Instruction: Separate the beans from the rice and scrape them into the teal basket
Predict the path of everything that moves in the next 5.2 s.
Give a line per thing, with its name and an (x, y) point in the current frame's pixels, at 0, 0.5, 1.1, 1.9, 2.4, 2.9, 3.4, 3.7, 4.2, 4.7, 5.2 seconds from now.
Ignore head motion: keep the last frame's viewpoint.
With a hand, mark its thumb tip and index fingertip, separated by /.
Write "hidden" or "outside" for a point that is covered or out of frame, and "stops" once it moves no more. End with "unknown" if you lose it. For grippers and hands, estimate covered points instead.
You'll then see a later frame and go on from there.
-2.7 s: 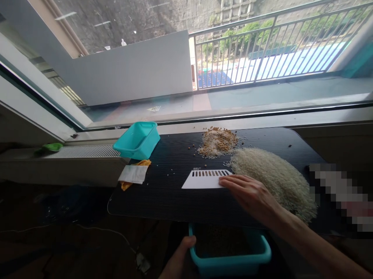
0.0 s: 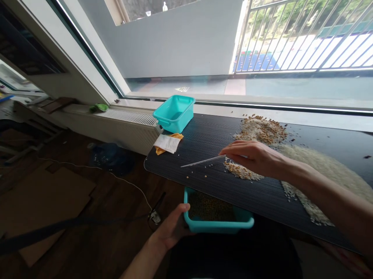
white slotted plastic scraper: (209, 160) (228, 160) (245, 166) (253, 172) (254, 187) (175, 171) (251, 168) (250, 169) (249, 171) (258, 176) (256, 182)
teal basket with beans: (217, 213) (203, 212) (235, 226) (220, 218) (216, 217) (185, 203) (213, 222) (236, 229) stops
small pile of mixed beans and rice: (242, 171) (242, 171) (241, 172) (238, 173) (247, 172) (247, 172) (236, 172) (238, 173) (237, 174) (236, 176) (251, 172)
left hand: (189, 203)/(197, 206) (177, 205)/(184, 209) (203, 213)/(209, 214) (191, 207)/(199, 210) (186, 205)/(195, 208) (161, 198)/(169, 198) (184, 213)/(191, 209) (203, 216)/(210, 213) stops
right hand: (229, 154)/(219, 155) (253, 164)/(242, 157) (272, 170)/(258, 165) (279, 179)/(266, 172) (283, 205)/(269, 194) (193, 175)/(187, 178) (279, 184)/(266, 174) (278, 182)/(264, 173) (275, 181)/(262, 173) (283, 185)/(270, 177) (287, 192)/(274, 185)

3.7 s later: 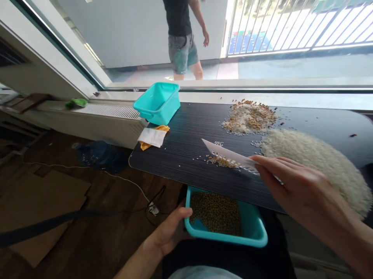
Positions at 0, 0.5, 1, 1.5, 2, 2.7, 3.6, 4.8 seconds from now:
white slotted plastic scraper: (234, 157) (234, 160) (242, 164) (241, 171) (234, 173) (213, 191) (229, 162) (217, 169)
teal basket with beans: (224, 218) (223, 217) (224, 215) (224, 216) (223, 215) (216, 212) (219, 213) (201, 207)
small pile of mixed beans and rice: (225, 162) (223, 164) (221, 166) (234, 162) (234, 162) (234, 162) (219, 168) (228, 161)
left hand: (190, 209)/(199, 204) (191, 208)/(199, 205) (192, 207)/(200, 205) (192, 207)/(200, 203) (192, 206)/(202, 206) (185, 205)/(195, 202) (188, 206)/(196, 202) (172, 202)/(182, 202)
right hand: (262, 170)/(249, 161) (260, 169)/(247, 161) (267, 172)/(255, 164) (271, 180)/(258, 173) (263, 183)/(251, 177) (245, 201)/(230, 198) (252, 166)/(240, 161) (240, 178)/(229, 170)

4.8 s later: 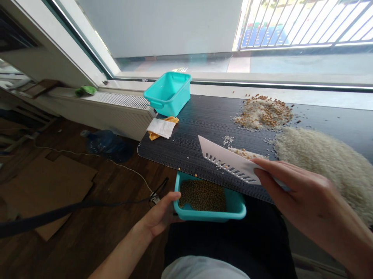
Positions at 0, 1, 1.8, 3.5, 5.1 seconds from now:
white slotted plastic scraper: (232, 161) (260, 166) (255, 170) hidden (270, 164)
teal basket with beans: (208, 199) (226, 208) (226, 209) (241, 217) (244, 216)
small pile of mixed beans and rice: (245, 154) (233, 161) (250, 155) hidden (240, 163)
left hand: (180, 192)/(188, 193) (195, 199)/(202, 197) (195, 199)/(201, 194) (208, 203)/(213, 199) (210, 203)/(214, 199)
right hand: (257, 171)/(244, 163) (294, 178)/(280, 169) (287, 183)/(272, 174) unknown

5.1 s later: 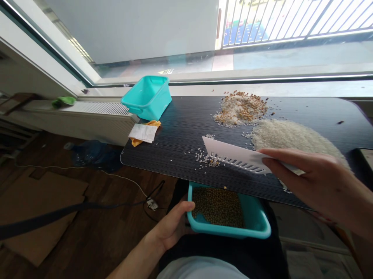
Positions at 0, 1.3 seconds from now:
white slotted plastic scraper: (240, 157) (250, 186)
small pile of mixed beans and rice: (214, 160) (226, 153)
right hand: (268, 159)/(256, 155) (287, 196)/(272, 189)

